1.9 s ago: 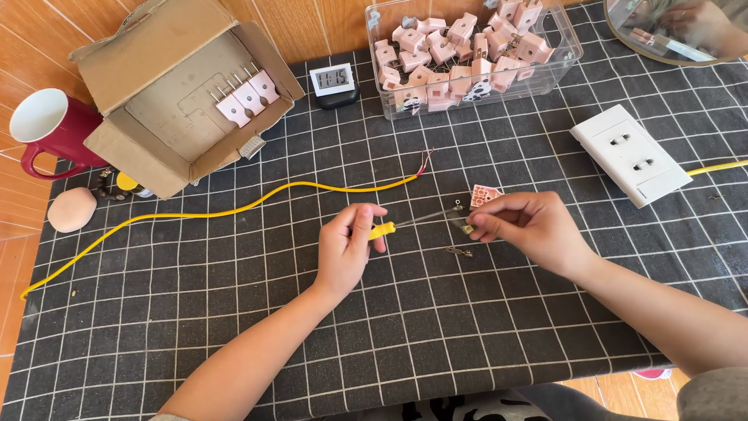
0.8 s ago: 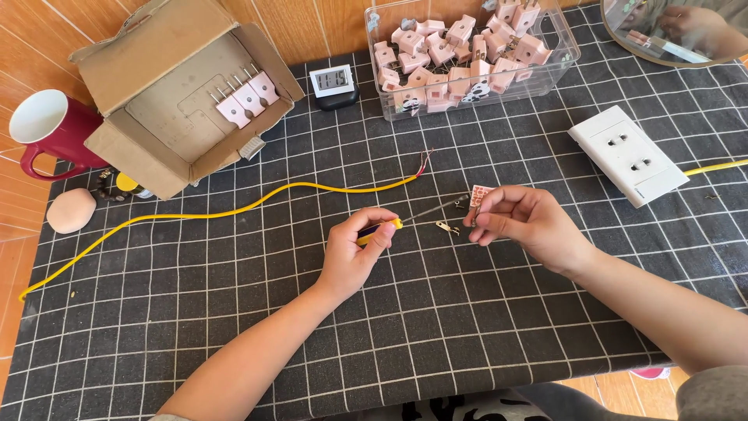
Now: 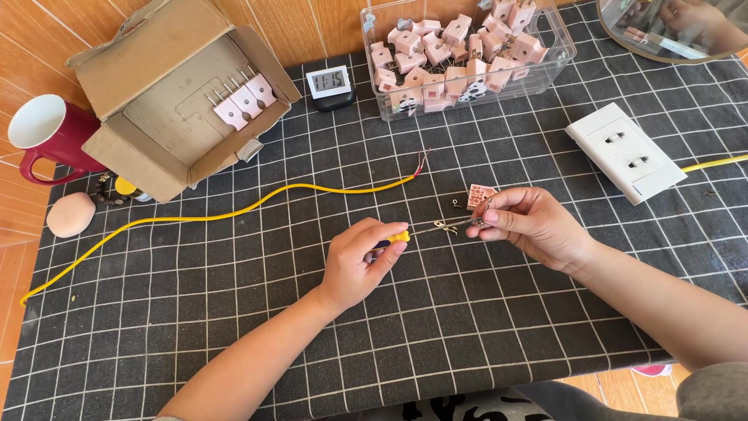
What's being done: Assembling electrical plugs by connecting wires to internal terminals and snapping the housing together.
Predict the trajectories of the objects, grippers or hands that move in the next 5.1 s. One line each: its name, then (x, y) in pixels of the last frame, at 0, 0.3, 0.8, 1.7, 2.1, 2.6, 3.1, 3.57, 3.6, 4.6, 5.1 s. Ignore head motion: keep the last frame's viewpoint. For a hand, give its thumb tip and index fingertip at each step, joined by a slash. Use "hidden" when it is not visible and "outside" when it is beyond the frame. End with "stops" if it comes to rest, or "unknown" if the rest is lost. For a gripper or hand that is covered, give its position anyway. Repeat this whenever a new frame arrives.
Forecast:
yellow-handled screwdriver: (409, 235) (410, 235) (409, 234) (412, 230) (411, 228) (410, 236) (409, 231) (408, 230) (408, 231) (434, 278) (434, 278)
yellow cable with stripped end: (233, 214) (233, 214) (233, 214) (233, 214) (233, 214) (233, 214) (233, 214) (233, 214) (233, 214) (233, 214) (232, 234)
metal plug prong: (482, 215) (484, 210) (482, 210) (481, 209) (480, 208) (478, 210) (480, 209) (479, 209) (477, 210) (490, 193) (489, 189)
left hand: (405, 241)/(408, 227) (401, 240)/(407, 225) (401, 240)/(407, 226) (396, 239)/(403, 216) (395, 237)/(401, 216) (396, 237)/(402, 221) (402, 241)/(403, 223) (400, 238)/(402, 224) (398, 237)/(402, 226) (402, 209)/(399, 201) (394, 192)/(395, 191)
right hand: (485, 212)/(478, 212) (489, 206)/(482, 205) (486, 211)/(484, 208) (482, 210)/(482, 208) (481, 212)/(481, 208) (480, 215)/(480, 212) (481, 213)/(481, 210) (480, 212)/(480, 209) (480, 212)/(480, 209) (491, 196)/(492, 191) (489, 192)/(488, 185)

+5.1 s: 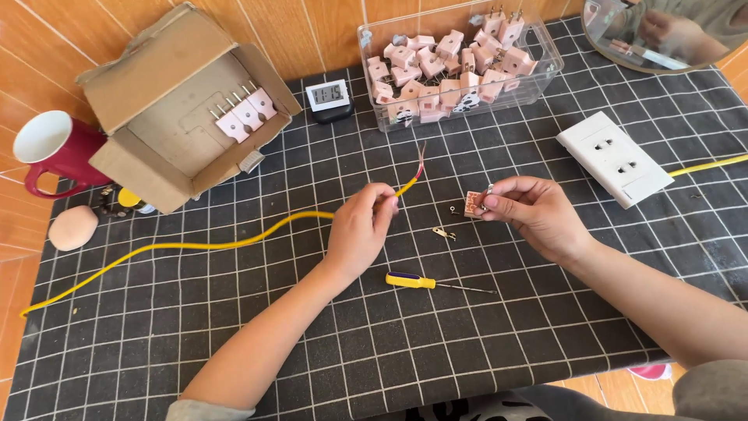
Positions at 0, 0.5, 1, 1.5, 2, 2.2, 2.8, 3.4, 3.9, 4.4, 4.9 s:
yellow-handled screwdriver: (436, 284) (436, 284) (436, 284) (436, 284) (437, 282) (445, 248) (417, 217) (423, 217) (422, 219) (421, 223) (426, 225)
yellow cable with stripped end: (237, 244) (261, 249) (261, 254) (263, 261) (268, 257) (266, 262) stops
metal plug prong: (486, 196) (485, 202) (479, 211) (486, 200) (499, 183) (493, 187) (486, 197) (484, 200) stops
left hand: (395, 202)/(396, 200) (429, 240)/(440, 232) (429, 245)/(440, 238) (436, 249)/(440, 240) (415, 289)/(419, 280) (418, 250)/(437, 241) (408, 219)/(412, 211) (409, 227)/(423, 221) (408, 228)/(419, 218) (415, 234)/(418, 209) (416, 233)/(426, 218)
right hand: (487, 200)/(485, 193) (488, 204)/(483, 199) (484, 212)/(479, 206) (488, 199)/(482, 198) (502, 182)/(496, 178) (497, 185)/(492, 182) (489, 197)/(486, 194) stops

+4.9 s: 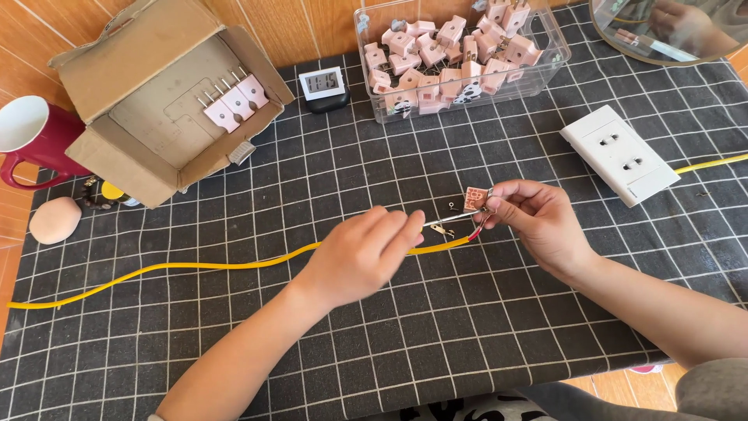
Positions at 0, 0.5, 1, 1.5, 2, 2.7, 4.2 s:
yellow-handled screwdriver: (424, 226) (404, 231) (418, 259) (419, 259) (421, 262) (421, 263) (380, 228)
yellow cable with stripped end: (252, 265) (251, 264) (249, 264) (247, 265) (248, 265) (248, 265) (222, 240)
metal plug prong: (442, 229) (442, 229) (442, 229) (449, 238) (456, 245) (489, 201) (495, 188)
metal plug prong: (486, 201) (489, 195) (470, 173) (467, 173) (471, 179) (472, 180) (429, 179)
left hand: (413, 234)/(424, 218) (418, 236)/(411, 217) (425, 253)/(422, 245) (428, 251)/(424, 245) (429, 255)/(425, 248) (429, 257)/(425, 251) (383, 238)/(388, 231)
right hand: (489, 200)/(487, 198) (490, 194)/(483, 192) (474, 219)/(463, 212) (458, 259)/(457, 248) (468, 248)/(468, 243) (487, 206)/(483, 201) (492, 190)/(485, 190)

